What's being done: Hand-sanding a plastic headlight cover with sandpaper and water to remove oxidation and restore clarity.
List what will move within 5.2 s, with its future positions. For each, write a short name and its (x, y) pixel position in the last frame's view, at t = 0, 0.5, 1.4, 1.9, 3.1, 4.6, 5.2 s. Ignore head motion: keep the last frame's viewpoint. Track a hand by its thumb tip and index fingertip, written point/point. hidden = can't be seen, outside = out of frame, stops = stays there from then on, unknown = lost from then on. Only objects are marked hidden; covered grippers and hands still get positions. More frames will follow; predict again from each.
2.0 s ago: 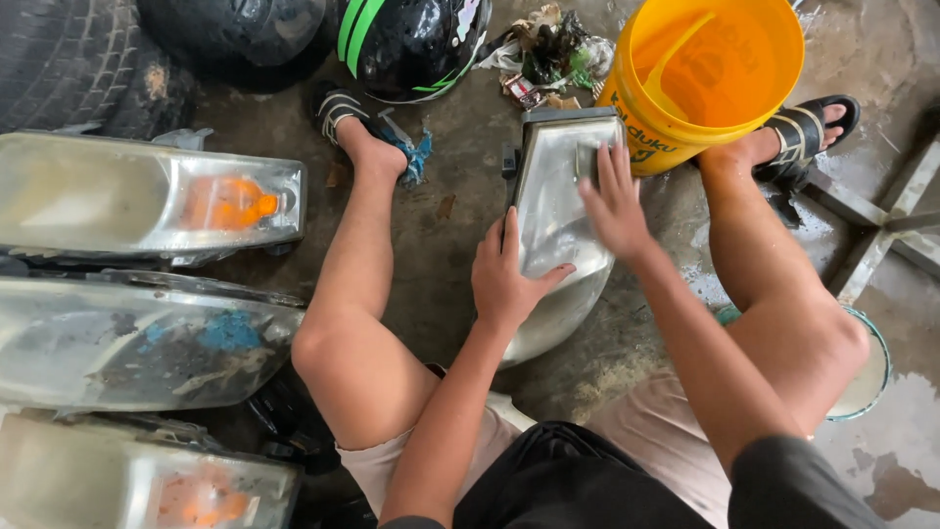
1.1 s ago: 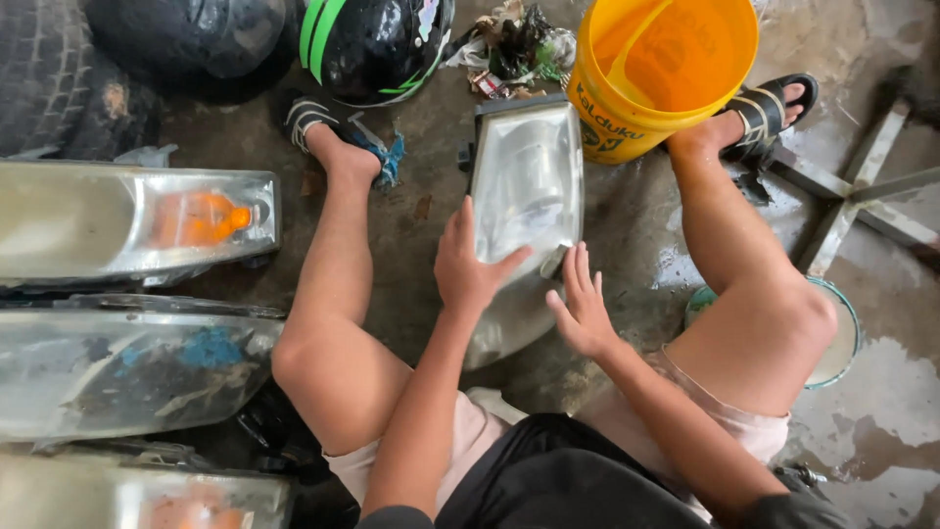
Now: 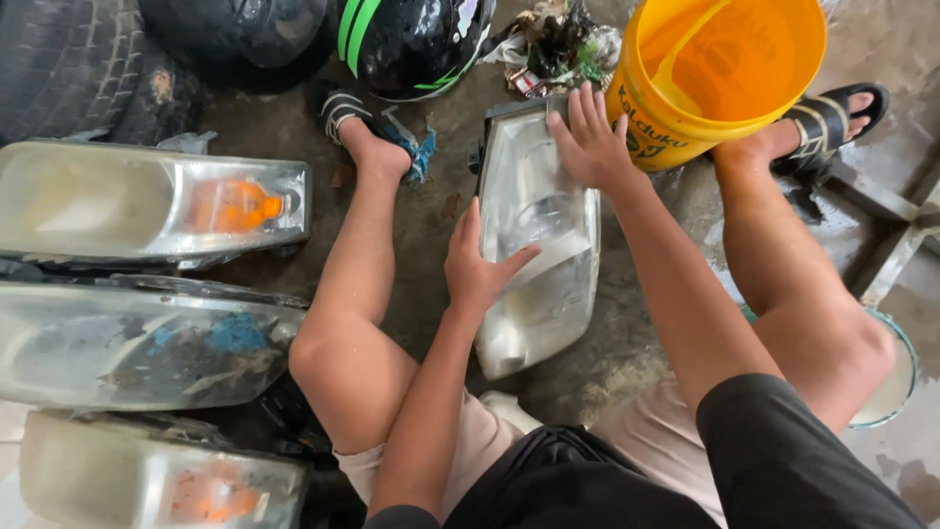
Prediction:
small gray sandpaper piece: (567, 112) (561, 299) (556, 286) (564, 226) (550, 271) (541, 157) (531, 195)
left hand: (533, 251)/(473, 202) (527, 249)/(465, 198) (512, 244)/(475, 210) (490, 242)/(485, 211) (464, 233)/(489, 205) (482, 245)/(494, 215) (531, 261)/(489, 214)
right hand: (556, 127)/(578, 94) (521, 334)/(574, 284) (517, 307)/(571, 264) (516, 286)/(553, 224) (501, 329)/(536, 265) (506, 199)/(526, 153) (513, 227)/(516, 184)

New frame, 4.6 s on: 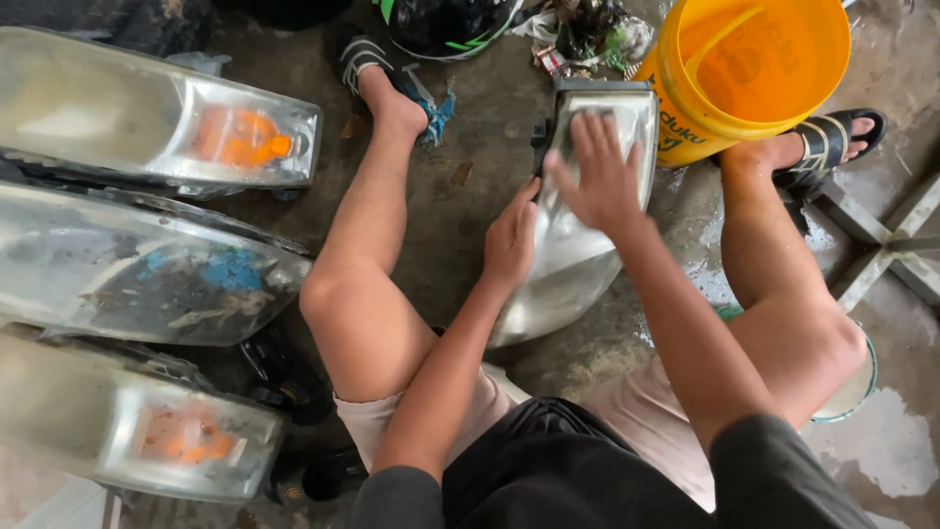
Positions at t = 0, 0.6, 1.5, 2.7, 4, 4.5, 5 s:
clear plastic headlight: (582, 210) (584, 215) (592, 218) (591, 215) (597, 214) (605, 214) (607, 212)
small gray sandpaper piece: (590, 128) (577, 165) (641, 107) (633, 106) (657, 101) (649, 114) (628, 153)
left hand: (527, 207)/(538, 180) (568, 231)/(529, 180) (596, 259)/(554, 192) (588, 246)/(539, 184) (598, 254)/(551, 190) (605, 260)/(560, 195) (605, 260)/(561, 193)
right hand: (550, 166)/(574, 123) (554, 195)/(563, 152) (616, 129)/(642, 113) (647, 110)/(634, 90) (655, 122)/(656, 103) (626, 133)/(646, 106) (597, 192)/(620, 142)

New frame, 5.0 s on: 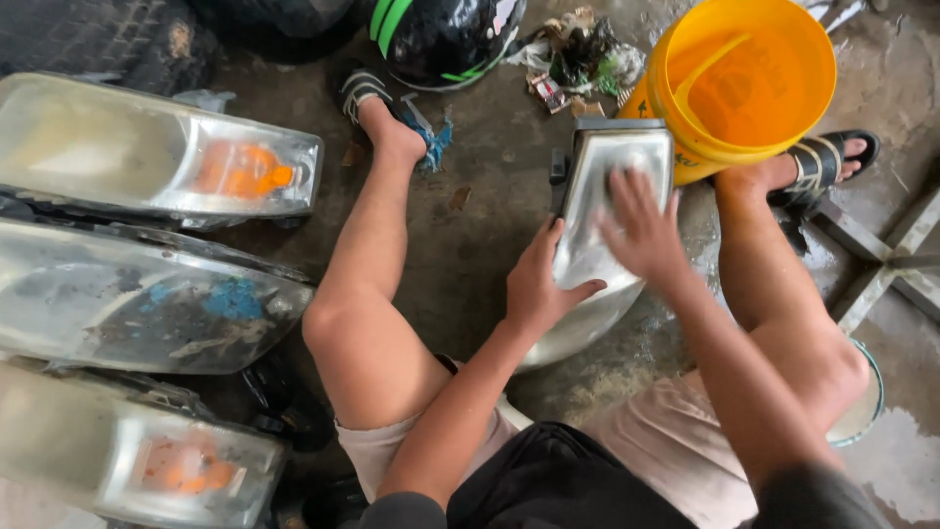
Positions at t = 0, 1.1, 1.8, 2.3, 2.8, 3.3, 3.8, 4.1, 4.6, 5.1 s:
clear plastic headlight: (604, 240) (606, 238) (610, 245) (606, 236) (601, 243) (590, 234) (585, 222) (585, 222) (586, 227) (597, 228)
small gray sandpaper piece: (623, 182) (593, 202) (598, 203) (595, 250) (581, 265) (602, 233) (616, 237) (624, 226) (631, 155) (636, 253)
left hand: (604, 287)/(558, 222) (588, 294)/(548, 216) (530, 248)/(553, 209) (519, 233)/(549, 201) (520, 223)/(548, 197) (556, 228)/(532, 198) (567, 231)/(521, 189) (582, 254)/(524, 191) (590, 268)/(544, 187) (598, 274)/(547, 190)
right hand: (594, 221)/(615, 171) (559, 256)/(573, 198) (550, 254)/(579, 200) (549, 301)/(582, 248) (546, 318)/(567, 265) (558, 285)/(584, 239) (574, 273)/(604, 231) (587, 263)/(620, 226) (633, 169)/(634, 145) (625, 259)/(645, 224)

